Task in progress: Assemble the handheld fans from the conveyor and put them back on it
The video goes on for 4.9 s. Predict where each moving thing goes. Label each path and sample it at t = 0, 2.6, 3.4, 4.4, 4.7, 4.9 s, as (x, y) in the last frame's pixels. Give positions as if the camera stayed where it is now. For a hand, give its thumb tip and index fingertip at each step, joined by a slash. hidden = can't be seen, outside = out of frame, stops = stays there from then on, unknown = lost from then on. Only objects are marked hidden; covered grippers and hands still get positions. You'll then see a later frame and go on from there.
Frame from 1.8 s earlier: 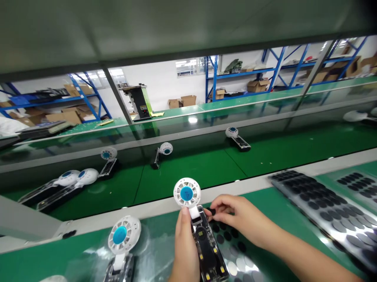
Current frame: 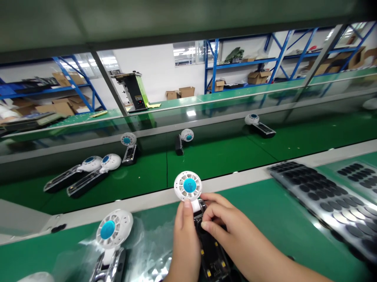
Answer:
white handheld fan with blue hub: (200, 221) (178, 218) (192, 222) (184, 221) (193, 221) (193, 221)
left hand: (187, 198)/(196, 199) (158, 192)/(187, 198) (176, 194)/(199, 206) (178, 196)/(181, 189) (179, 195)/(192, 197) (183, 198)/(193, 196)
right hand: (206, 224)/(208, 232) (219, 237)/(206, 233) (201, 197)/(205, 198) (204, 208)/(197, 212) (208, 208)/(208, 217) (204, 219)/(203, 227)

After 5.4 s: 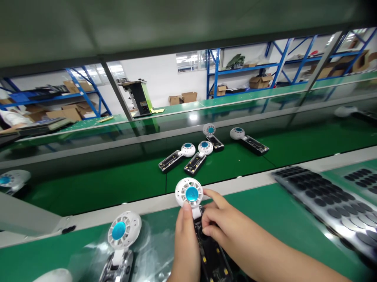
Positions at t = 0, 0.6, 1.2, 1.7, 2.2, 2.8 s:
white handheld fan with blue hub: (199, 225) (198, 224) (198, 223) (197, 221) (187, 199) (165, 154)
white handheld fan with blue hub: (199, 157) (199, 157) (199, 157) (199, 157) (199, 157) (246, 146)
left hand: (188, 200)/(196, 198) (189, 200)/(197, 200) (189, 201)/(198, 202) (182, 203)/(199, 202) (187, 187)/(186, 187) (184, 151)/(181, 147)
right hand: (211, 228)/(209, 237) (211, 225)/(209, 235) (210, 228)/(206, 236) (199, 230)/(203, 189) (199, 202)/(188, 188) (229, 155)/(229, 153)

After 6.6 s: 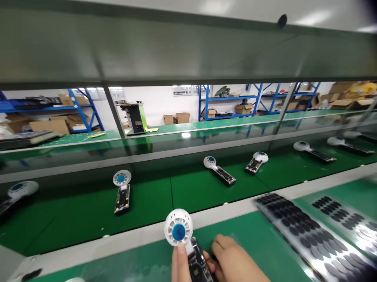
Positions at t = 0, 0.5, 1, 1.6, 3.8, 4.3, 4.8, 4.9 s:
white handheld fan with blue hub: (122, 190) (122, 190) (122, 190) (122, 190) (122, 190) (192, 176) (181, 255) (184, 255)
white handheld fan with blue hub: (168, 279) (187, 254) (192, 254) (198, 255) (205, 207) (304, 165) stops
right hand: (221, 258)/(213, 261) (215, 256)/(206, 256) (211, 247)/(212, 258) (206, 262)/(205, 274) (210, 206)/(207, 193) (195, 189)/(195, 180) outside/(207, 263) (221, 264)/(214, 264)

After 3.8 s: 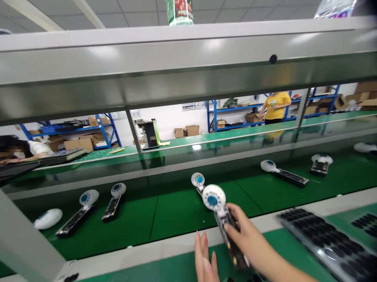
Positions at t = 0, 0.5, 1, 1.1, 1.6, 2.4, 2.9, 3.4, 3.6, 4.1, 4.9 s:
white handheld fan with blue hub: (200, 186) (208, 188) (202, 271) (205, 272) (208, 280) (212, 279) (224, 281) (223, 280) (223, 279) (222, 279) (227, 224)
white handheld fan with blue hub: (224, 222) (348, 170) stops
right hand: (229, 219)/(224, 205) (212, 202)/(211, 192) outside outside (235, 276)/outside (233, 262)/(225, 265) (229, 274)/outside outside outside outside (224, 218)/(220, 212)

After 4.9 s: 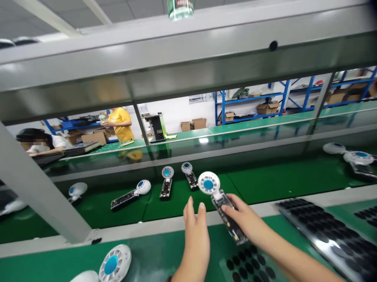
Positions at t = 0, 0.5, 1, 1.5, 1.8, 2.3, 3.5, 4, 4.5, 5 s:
white handheld fan with blue hub: (221, 206) (258, 162) stops
white handheld fan with blue hub: (189, 175) (189, 175) (211, 176) (220, 215) (220, 217) hidden (229, 213) (231, 213) (231, 207) (300, 159)
white handheld fan with blue hub: (167, 183) (167, 183) (167, 183) (167, 183) (167, 183) (167, 183) (167, 183) (167, 183) (167, 183) (234, 168)
left hand: (200, 204)/(193, 198) (197, 176)/(194, 175) (214, 179)/(214, 181) (219, 218)/(224, 221) (212, 218)/(223, 225) unknown
right hand: (222, 203)/(219, 198) (237, 220)/(227, 202) unknown

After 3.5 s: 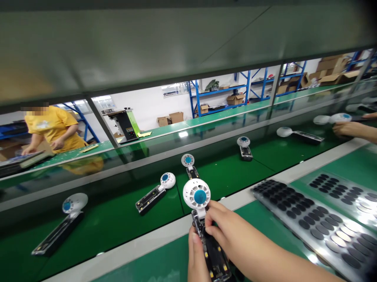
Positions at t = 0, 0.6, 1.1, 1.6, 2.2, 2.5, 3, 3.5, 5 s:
white handheld fan with blue hub: (204, 227) (206, 230) (205, 224) (273, 145) stops
white handheld fan with blue hub: (190, 167) (190, 167) (190, 167) (210, 161) (194, 254) (196, 257) (202, 264) (201, 269) (203, 242)
right hand: (212, 226)/(212, 233) (211, 229)/(203, 206) (209, 219)/(202, 202) (214, 164)/(215, 159) (232, 262)/(218, 242) (230, 250)/(219, 249) (232, 247)/(229, 250) (215, 253)/(213, 264) (208, 227)/(202, 209)

